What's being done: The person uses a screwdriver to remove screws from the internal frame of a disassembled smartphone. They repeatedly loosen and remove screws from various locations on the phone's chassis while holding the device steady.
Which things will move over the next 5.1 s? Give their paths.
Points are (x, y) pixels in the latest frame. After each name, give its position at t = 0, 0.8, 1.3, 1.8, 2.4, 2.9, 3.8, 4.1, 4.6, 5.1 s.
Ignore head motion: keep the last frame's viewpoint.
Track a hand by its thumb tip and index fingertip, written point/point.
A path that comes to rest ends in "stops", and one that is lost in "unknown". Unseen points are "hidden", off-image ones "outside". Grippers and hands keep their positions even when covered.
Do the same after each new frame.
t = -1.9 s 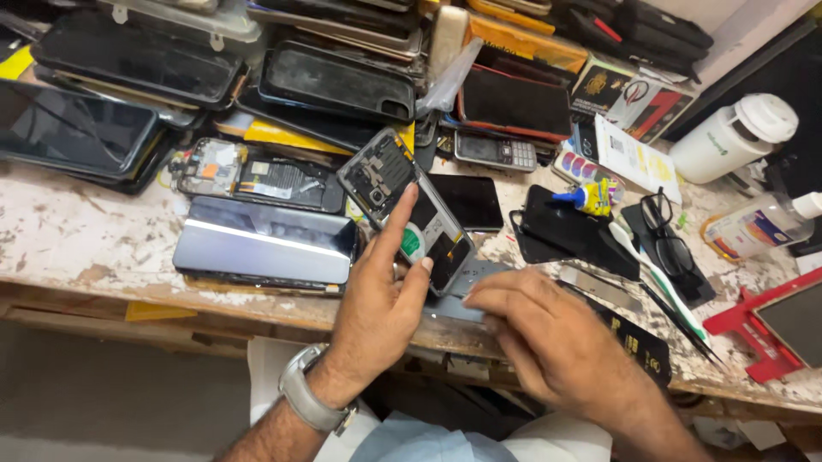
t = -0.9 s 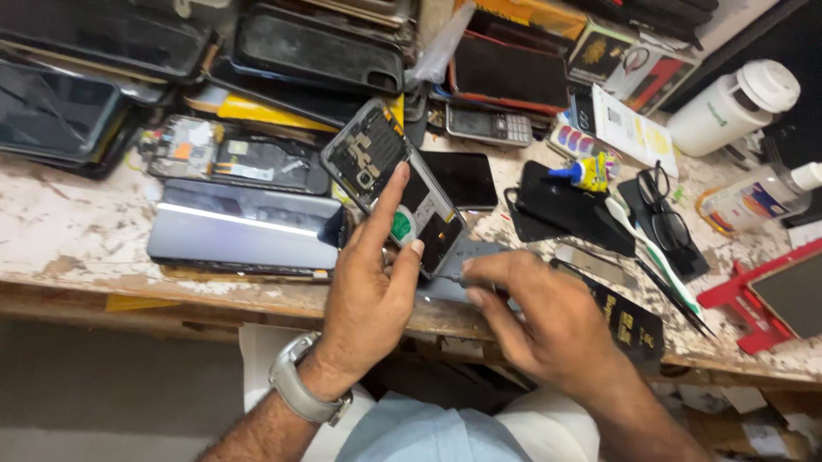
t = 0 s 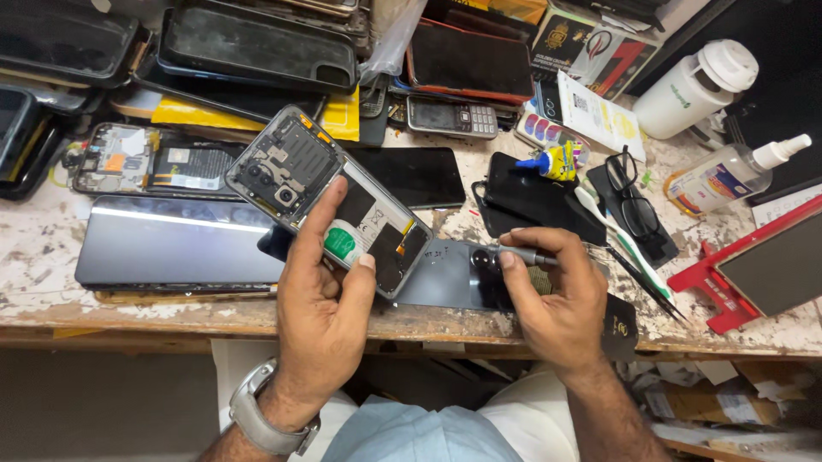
opened smartphone with green battery sticker: (330, 203) (349, 218) (353, 223) (362, 228) (366, 233) (381, 245) (386, 242) (387, 241) (385, 243) (412, 275)
silver precision screwdriver: (519, 255) (500, 239) (504, 237) (476, 261) (474, 274) (481, 282) (470, 279) (471, 280) (473, 279) (547, 261)
left hand: (369, 259)/(341, 183) (379, 254)/(381, 218) (389, 254)/(388, 228) (396, 257)/(397, 244) (392, 259)/(389, 257) (388, 262)/(402, 253) (389, 256)/(404, 250) (389, 256)/(406, 249) (395, 264)/(407, 242) (412, 289)/(359, 190)
right hand: (508, 255)/(520, 235) (489, 239)/(497, 220) (495, 241)/(508, 218) (471, 269)/(495, 243) (469, 287)/(494, 257) (477, 297)/(509, 271) (463, 293)/(497, 272) (461, 294)/(496, 276) (468, 293)/(506, 275) (536, 276)/(578, 247)

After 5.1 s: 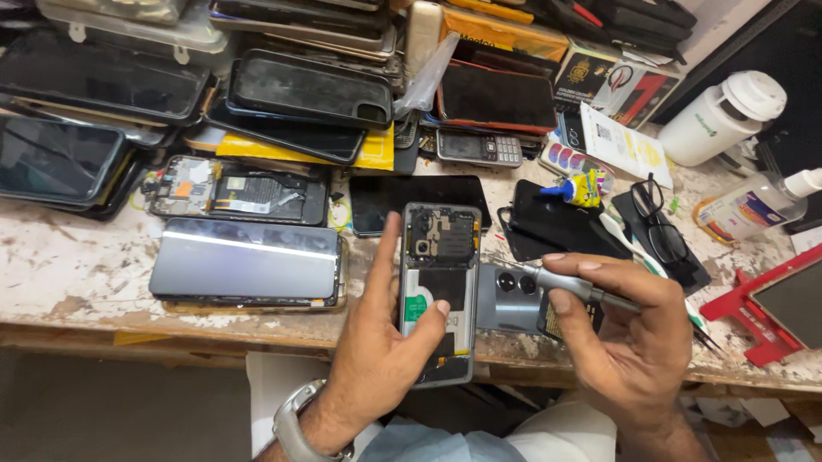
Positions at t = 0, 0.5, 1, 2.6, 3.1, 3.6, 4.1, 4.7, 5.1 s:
opened smartphone with green battery sticker: (438, 294) (443, 295) (442, 296) hidden (438, 297) (431, 288) (403, 274) (410, 273) (426, 277)
silver precision screwdriver: (566, 284) (529, 290) (497, 281) hidden (479, 262) (456, 263) (546, 253) (550, 256) (508, 299)
left hand: (438, 307)/(391, 215) (442, 311)/(427, 242) (439, 315)/(423, 241) unknown
right hand: (556, 297)/(596, 270) (525, 308)/(546, 274) (500, 298)/(513, 273) (492, 286)/(476, 257) (470, 285)/(466, 250) (459, 274)/(455, 243) (535, 256)/(539, 238) (539, 260)/(545, 244) (511, 313)/(530, 301)

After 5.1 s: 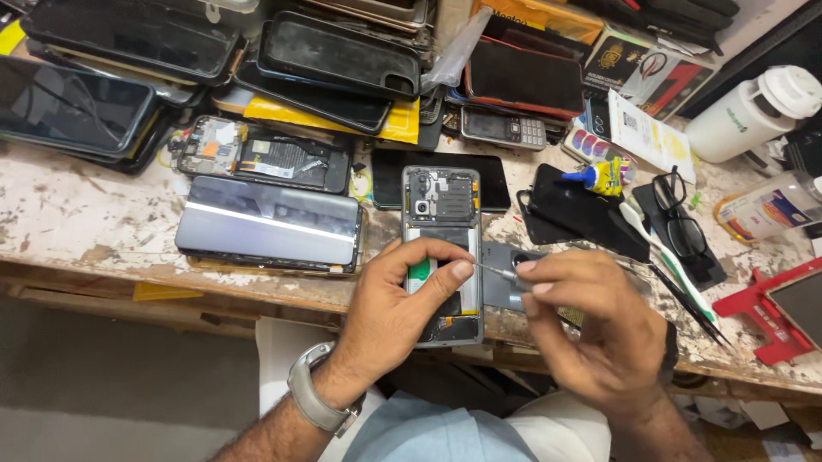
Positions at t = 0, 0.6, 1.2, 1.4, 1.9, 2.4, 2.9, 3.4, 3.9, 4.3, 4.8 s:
opened smartphone with green battery sticker: (442, 257) (440, 254) (442, 254) (443, 256) (422, 232) (420, 226) (421, 225) (418, 228) stops
silver precision screwdriver: (524, 282) (514, 284) (515, 283) (515, 285) (548, 285) (539, 290) (519, 281) (520, 274) (511, 276) (515, 272) (502, 275)
left hand: (464, 268)/(464, 263) (452, 265)/(461, 261) (454, 267)/(462, 263) (456, 269)/(465, 264) (440, 258)/(436, 202) (440, 267)/(437, 199) (442, 269)/(440, 201) (439, 266)/(436, 198) (436, 270)/(433, 202) stops
right hand: (526, 297)/(548, 285) (512, 298)/(536, 289) (513, 299)/(536, 287) (514, 301)/(537, 287) (547, 298)/(571, 283) (539, 301)/(557, 288) (519, 296)/(529, 277) (521, 292)/(507, 250) (520, 287)/(509, 255) (510, 286)/(503, 246) (517, 295)/(512, 264)

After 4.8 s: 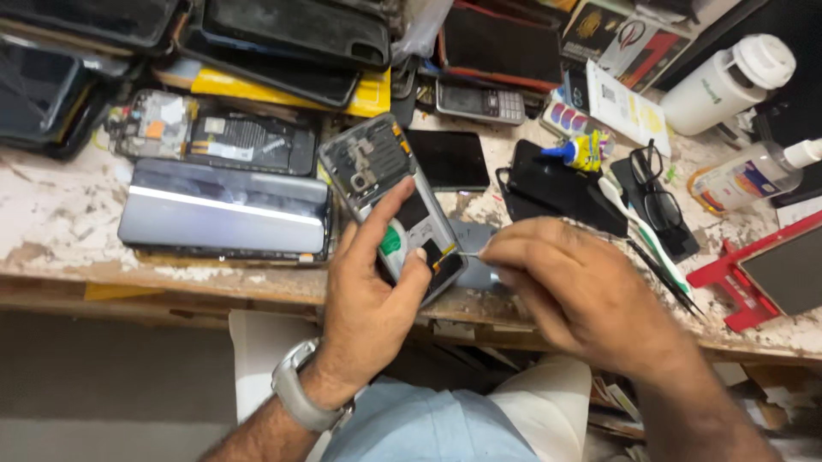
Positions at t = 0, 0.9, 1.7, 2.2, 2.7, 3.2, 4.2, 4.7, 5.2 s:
opened smartphone with green battery sticker: (393, 213) (383, 211) (356, 203) (379, 207) (401, 218) (404, 215) (406, 213) (393, 194) (402, 206)
silver precision screwdriver: (491, 258) (571, 210) (525, 218) (539, 225) (515, 252) (518, 248) (505, 236) (553, 248) (547, 236)
left hand: (419, 257)/(412, 183) (410, 254)/(392, 183) (388, 246)/(355, 176) (409, 239)/(415, 215) (432, 243)/(434, 232) (422, 233)/(436, 228) (419, 231)/(436, 222) (401, 230)/(408, 173) (412, 254)/(424, 184)
right hand: (506, 278)/(501, 245) (563, 215)/(561, 191) (511, 218)/(536, 179) (535, 234)/(577, 194) (502, 264)/(552, 232) (505, 259)/(557, 227) (496, 247)/(548, 213) (545, 255)/(593, 231) (535, 258)/(577, 227)

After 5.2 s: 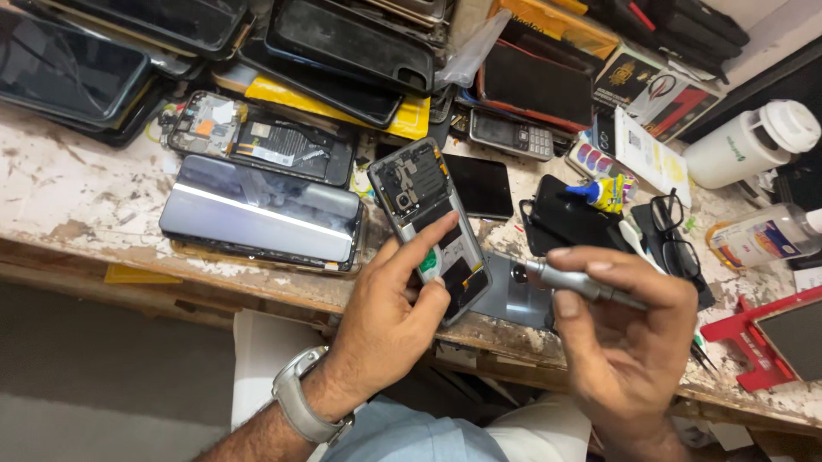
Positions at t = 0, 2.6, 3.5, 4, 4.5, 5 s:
opened smartphone with green battery sticker: (430, 234) (415, 205) (397, 236) (401, 236) (434, 255) (433, 253)
silver precision screwdriver: (573, 281) hidden (560, 285) (551, 281) (541, 303) (529, 305)
left hand: (434, 281)/(453, 215) (425, 250)/(436, 200) (412, 263)/(408, 224) (422, 264)/(421, 227) (465, 288)/(466, 273) (455, 281)/(460, 273)
right hand: (558, 301)/(604, 276) (467, 295)/(452, 276) (552, 289)/(572, 273) (544, 286)/(563, 271) (536, 322)/(584, 307) (521, 323)/(563, 305)

